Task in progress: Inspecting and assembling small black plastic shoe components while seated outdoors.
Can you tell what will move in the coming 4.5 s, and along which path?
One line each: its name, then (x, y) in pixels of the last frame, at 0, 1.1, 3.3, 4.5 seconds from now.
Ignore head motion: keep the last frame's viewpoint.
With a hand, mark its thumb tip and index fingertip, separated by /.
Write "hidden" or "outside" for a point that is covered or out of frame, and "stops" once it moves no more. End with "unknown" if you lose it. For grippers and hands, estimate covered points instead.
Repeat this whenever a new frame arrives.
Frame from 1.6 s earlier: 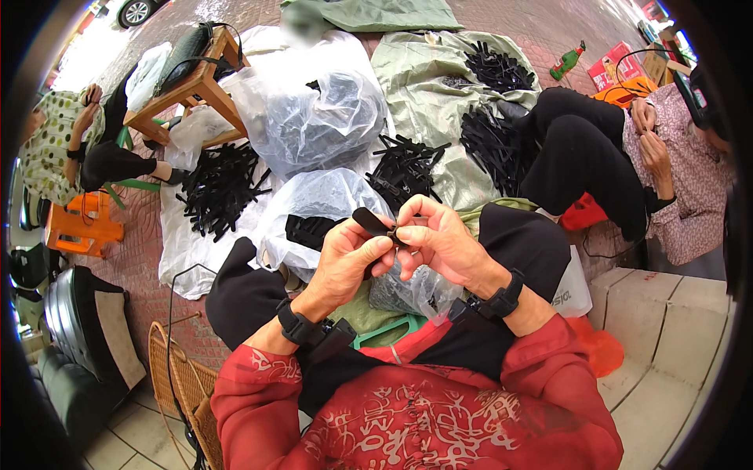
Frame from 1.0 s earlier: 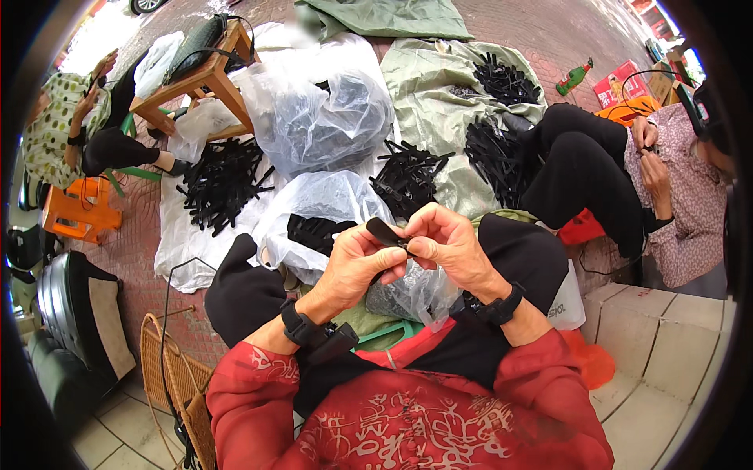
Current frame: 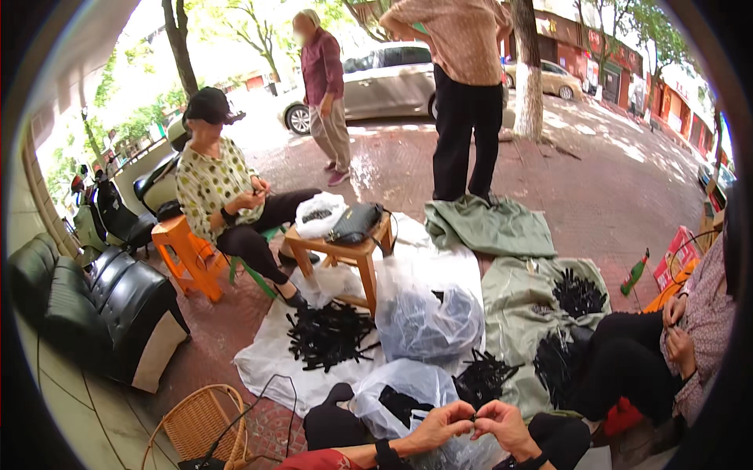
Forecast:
black shoe strap: (474, 418) (471, 430) (460, 434) (465, 433)
left hand: (471, 424)/(475, 416) (468, 436)/(472, 429) (454, 440)/(463, 436) (449, 437)/(456, 434)
right hand: (479, 421)/(479, 414) (476, 425)/(476, 421) (468, 428)/(475, 433) (480, 423)/(480, 437)

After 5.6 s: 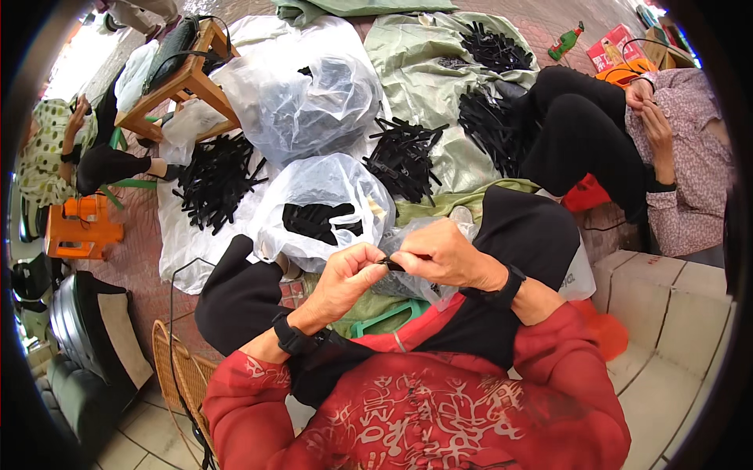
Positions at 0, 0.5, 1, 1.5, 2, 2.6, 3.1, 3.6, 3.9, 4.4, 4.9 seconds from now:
black shoe strap: (393, 263) (413, 199) hidden hidden hidden hidden hidden hidden hidden hidden hidden
black shoe strap: hidden hidden hidden hidden (338, 226) (358, 240) (337, 239) (348, 239) (357, 224) (341, 245) (372, 264)
left hand: (386, 268)/(387, 267) (368, 250)/(357, 225) (273, 236)/(279, 228) (274, 240)/(280, 232) (291, 238)/(293, 228) (355, 255)/(361, 245) (336, 230)/(341, 237) (343, 228)/(350, 235) (351, 233)/(352, 212) (342, 234)/(348, 221) (377, 249)/(383, 242)
right hand: (398, 254)/(413, 256) (415, 197)/(418, 197) (387, 187)/(389, 184) (333, 234)/(331, 218) (348, 228)/(351, 224) (440, 213)/(442, 224) (412, 267)/(409, 255) (412, 267)/(410, 257) (419, 260)/(421, 260) (447, 266)/(443, 262) (428, 252)/(425, 234)

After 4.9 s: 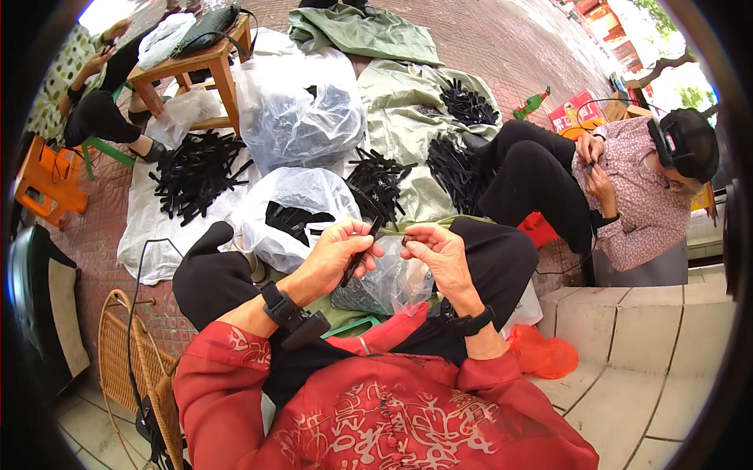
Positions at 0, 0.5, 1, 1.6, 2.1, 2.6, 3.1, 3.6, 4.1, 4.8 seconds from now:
black shoe strap: (361, 250) (361, 250) (364, 238) (361, 242) (362, 246) (365, 242) (364, 240) (361, 245) (359, 273) (337, 282)
small metal buckle: (405, 241) (379, 238) (379, 243) (389, 220) (394, 218) (389, 216) (388, 214) (381, 224) (381, 262) (359, 278)
left hand: (369, 236)/(373, 232) (374, 242)/(374, 233) (371, 239)/(370, 233) (370, 225)/(371, 224) (372, 232)/(373, 230) (372, 240)/(373, 234) (368, 238)/(371, 233) (366, 239)/(371, 236) (366, 268)/(373, 266) (344, 282)/(351, 278)
right hand: (411, 243)/(408, 230) (390, 246)/(390, 238) (383, 245)/(378, 233) (397, 219)/(392, 209) (401, 213)/(401, 211) (397, 215)/(394, 211) (397, 215)/(391, 207) (391, 224)/(384, 213) (391, 265)/(385, 252) (367, 282)/(367, 268)

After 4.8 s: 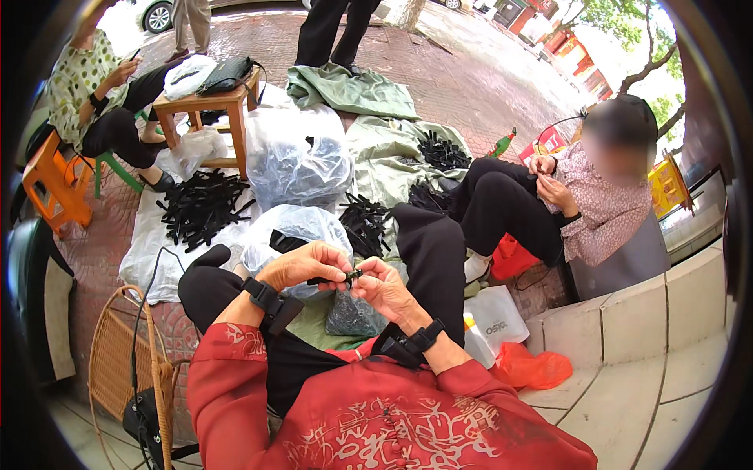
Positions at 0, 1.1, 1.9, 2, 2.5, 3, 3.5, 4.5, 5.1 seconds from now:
black shoe strap: (337, 278) (336, 280) (332, 285) (329, 284) (340, 273) (371, 259) (366, 256) (373, 234) (384, 231)
small metal buckle: (354, 275) (355, 276) (350, 282) (347, 279) (360, 258) (390, 236) (382, 243) (377, 232) (373, 231)
left hand: (343, 277)/(348, 275) (344, 279)/(349, 277) (338, 283)/(343, 282) (336, 282)/(342, 280) (345, 277)/(354, 275) (375, 256)/(382, 259) (370, 253)/(375, 257) (374, 233)/(370, 228) (361, 218)/(364, 227)
right hand: (361, 278)/(361, 268) (364, 280)/(362, 270) (357, 285)/(356, 275) (356, 284)/(354, 274) (369, 262)/(367, 253) (397, 237)/(391, 229) (390, 244)/(382, 236) (382, 234)/(376, 227) (379, 235)/(378, 226)

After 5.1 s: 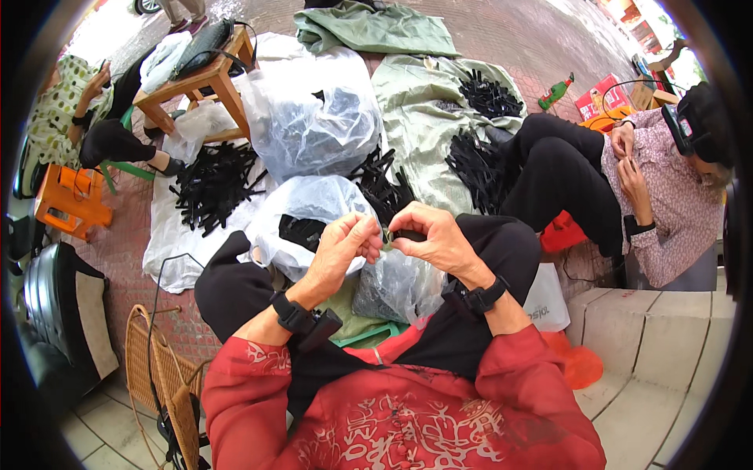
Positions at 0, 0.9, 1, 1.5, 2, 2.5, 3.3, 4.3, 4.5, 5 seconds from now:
black shoe strap: (402, 236) (393, 261) (394, 265) (400, 267) (394, 272) (395, 274) (395, 275) (392, 281) (383, 290) (373, 299)
small metal buckle: (387, 236) (386, 262) (385, 266) (387, 268) (381, 274) (381, 278) (386, 280) (381, 288) (379, 296) (382, 300)
left hand: (370, 221)/(376, 230) (373, 264)/(377, 262) (373, 267)/(380, 265) (380, 273)/(381, 270) (376, 274)/(379, 273) (376, 276)/(374, 279) (373, 273)/(382, 278) (372, 287)/(372, 287) (362, 293)/(366, 294) (356, 296)/(363, 294)
right hand: (396, 242)/(394, 228) (396, 270)/(388, 256) (395, 273)/(385, 259) (394, 276)/(384, 258) (393, 277)/(381, 262) (389, 287)/(381, 269) (397, 281)/(391, 273) (391, 290)/(385, 284) (387, 294)/(382, 289) (386, 301)/(379, 295)

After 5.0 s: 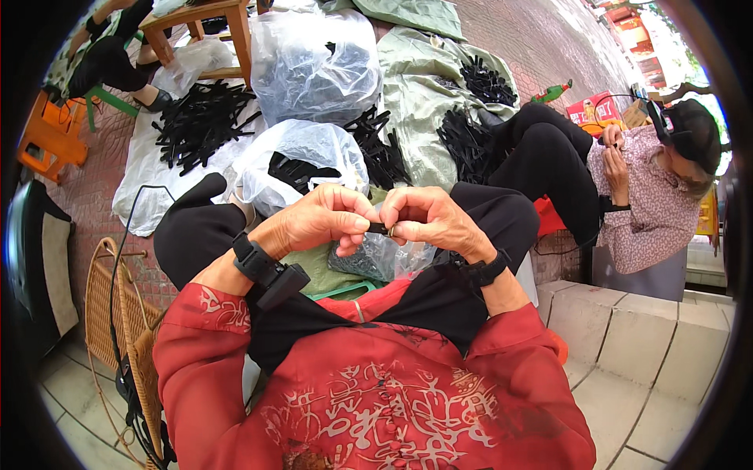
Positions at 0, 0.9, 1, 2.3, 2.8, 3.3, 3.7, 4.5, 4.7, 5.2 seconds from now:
black shoe strap: (381, 228) (378, 222) (377, 223) (395, 227) (397, 226) (391, 226) (390, 219) stops
right hand: (396, 231)/(389, 225) (392, 224)/(385, 218) (393, 224)/(386, 218) (391, 242)/(385, 224) (393, 240)/(386, 219) (392, 237)/(383, 218) stops

